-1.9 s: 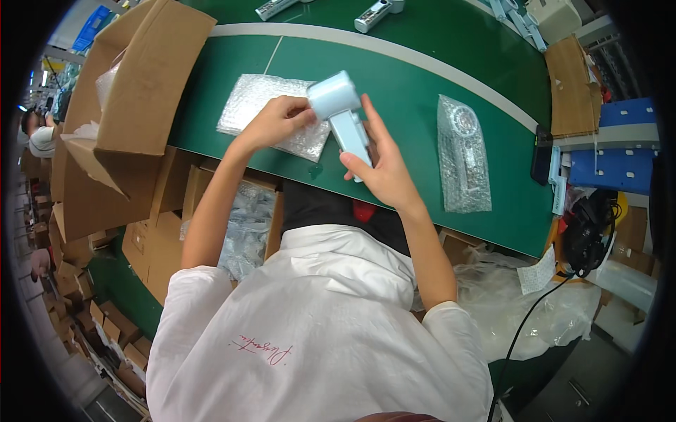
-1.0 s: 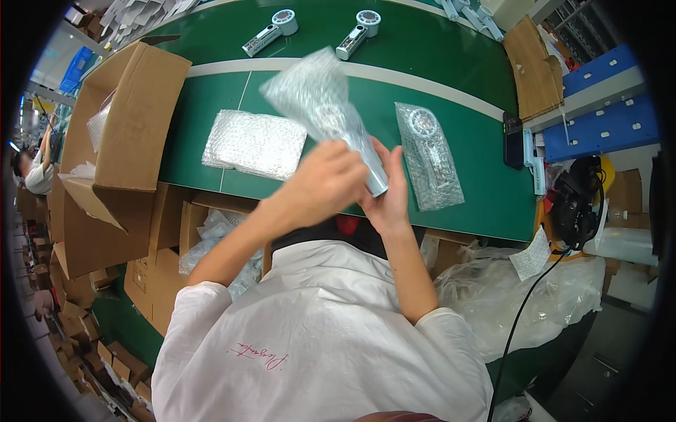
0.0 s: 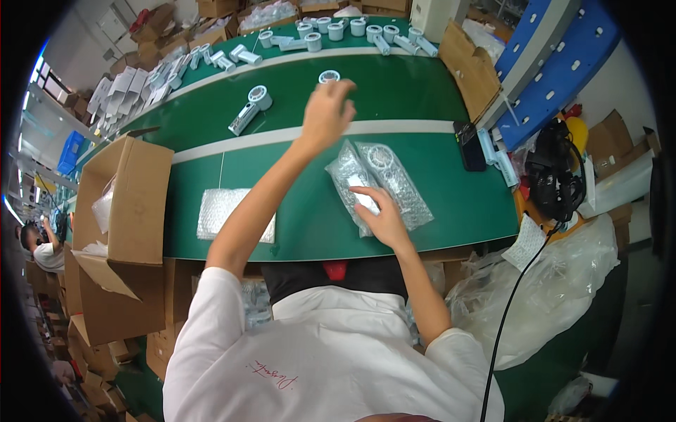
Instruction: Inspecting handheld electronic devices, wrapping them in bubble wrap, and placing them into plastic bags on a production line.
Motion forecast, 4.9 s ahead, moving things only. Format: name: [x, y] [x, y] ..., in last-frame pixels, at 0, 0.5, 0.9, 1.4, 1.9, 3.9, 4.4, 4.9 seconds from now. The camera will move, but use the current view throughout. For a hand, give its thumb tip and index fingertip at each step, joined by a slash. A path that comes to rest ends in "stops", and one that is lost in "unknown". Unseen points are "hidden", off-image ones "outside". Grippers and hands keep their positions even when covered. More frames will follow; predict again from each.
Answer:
light blue handheld fan: [357, 188] [400, 178] [412, 177] stops
light blue handheld fan: [328, 84] [322, 103] [316, 181] [328, 204] [278, 201] [386, 205] [378, 174] [378, 174]
light blue handheld fan: [249, 111] [249, 111] [249, 111] [249, 111] [249, 111] [249, 111] [323, 91] [326, 198]
bubble wrap bag: [356, 187] [400, 178] [412, 180] stops
bubble wrap bag: [224, 213] [224, 213] [224, 213] [229, 214] [227, 216] [383, 198] [378, 176] [378, 176]
left hand: [348, 110]/[350, 97] [319, 124]/[318, 125] [315, 225]/[310, 200] [271, 221]/[259, 221] [262, 217]/[260, 220] [374, 181]/[367, 177] [321, 108]/[317, 107] [316, 228]/[316, 208]
right hand: [356, 211]/[351, 196] [392, 197]/[395, 181] [307, 220]/[321, 185] [334, 235]/[317, 204] [297, 224]/[294, 196] [388, 215]/[389, 191] [387, 213]/[396, 190] [318, 234]/[332, 198]

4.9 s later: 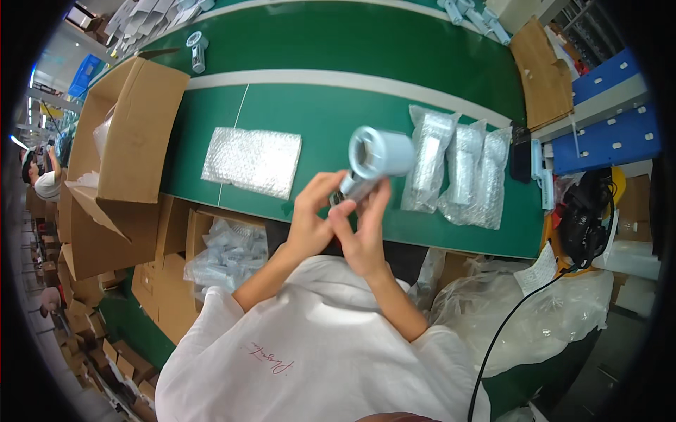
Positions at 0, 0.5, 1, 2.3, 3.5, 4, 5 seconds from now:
light blue handheld fan in bubble bag: [491, 177] [491, 177] [491, 177] [491, 177] [487, 177] [487, 182] [500, 258]
light blue handheld fan: [464, 167] [464, 167] [464, 167] [464, 167] [464, 167] [460, 169] [479, 248]
light blue handheld fan: [429, 156] [429, 156] [429, 156] [429, 156] [429, 156] [434, 149] [455, 240]
light blue handheld fan: [370, 169] [379, 198] [316, 167] [377, 185] [396, 153] [396, 153] [450, 243]
bubble wrap bag: [463, 171] [463, 171] [463, 171] [463, 171] [463, 171] [459, 171] [480, 247]
bubble wrap bag: [429, 158] [429, 158] [429, 158] [429, 158] [429, 158] [429, 145] [452, 235]
bubble wrap bag: [251, 161] [249, 158] [244, 159] [361, 154] [398, 153] [398, 153] [456, 243]
left hand: [345, 196]/[350, 173] [282, 176]/[274, 178] [273, 167]/[272, 172] [376, 205]/[367, 211] [442, 191]/[437, 175] [417, 182]/[426, 181] [465, 293]/[473, 289]
right hand: [346, 205]/[374, 167] [361, 236]/[349, 185] [318, 200]/[323, 167] [401, 192]/[400, 171] [473, 215]/[480, 206] [439, 214]/[448, 202] [465, 301]/[471, 296]

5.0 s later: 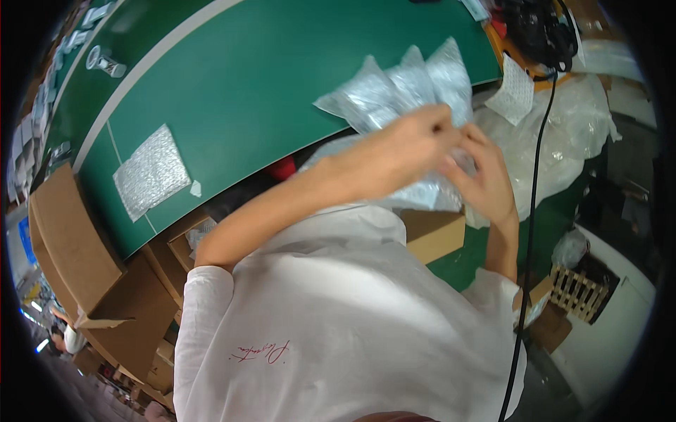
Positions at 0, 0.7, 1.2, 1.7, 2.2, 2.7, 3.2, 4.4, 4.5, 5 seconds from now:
light blue handheld fan: hidden hidden [136, 47] [136, 46] [206, 127] [295, 131] [277, 121] [249, 158] [241, 147] [211, 155]
bubble wrap bag: [151, 172] [151, 172] [151, 172] [151, 172] [151, 172] [145, 178] [148, 172] [165, 171] [164, 163] [159, 168]
left hand: [431, 156]/[439, 146] [417, 218]/[425, 208] [152, 62]/[130, 49] [136, 50]/[125, 53] [248, 177]/[203, 136] [196, 164]/[183, 159] [182, 165]/[174, 173] [193, 160]/[189, 161] [204, 158]/[200, 157] [175, 152]/[178, 155]
right hand: [438, 164]/[443, 154] [412, 183]/[410, 180] [371, 170]/[368, 168] [388, 146]/[384, 142] [238, 160]/[232, 103] [288, 171]/[266, 130] [302, 132]/[281, 97] [271, 161]/[246, 139] [264, 165]/[244, 136] [248, 165]/[221, 143]

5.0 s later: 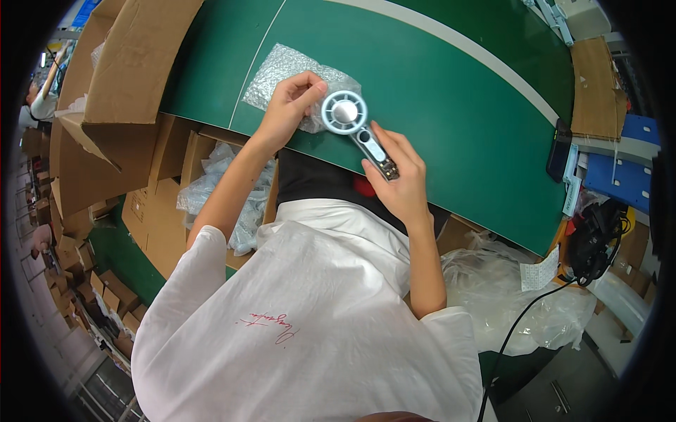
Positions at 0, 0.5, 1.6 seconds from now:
light blue handheld fan: [358, 131] [366, 131] [202, 195]
bubble wrap bag: [299, 87] [312, 69] [221, 188]
left hand: [325, 91]/[325, 96] [356, 136]/[349, 135] [166, 187]/[176, 196]
right hand: [371, 166]/[374, 132] [379, 168]/[380, 132] [252, 229]/[226, 178]

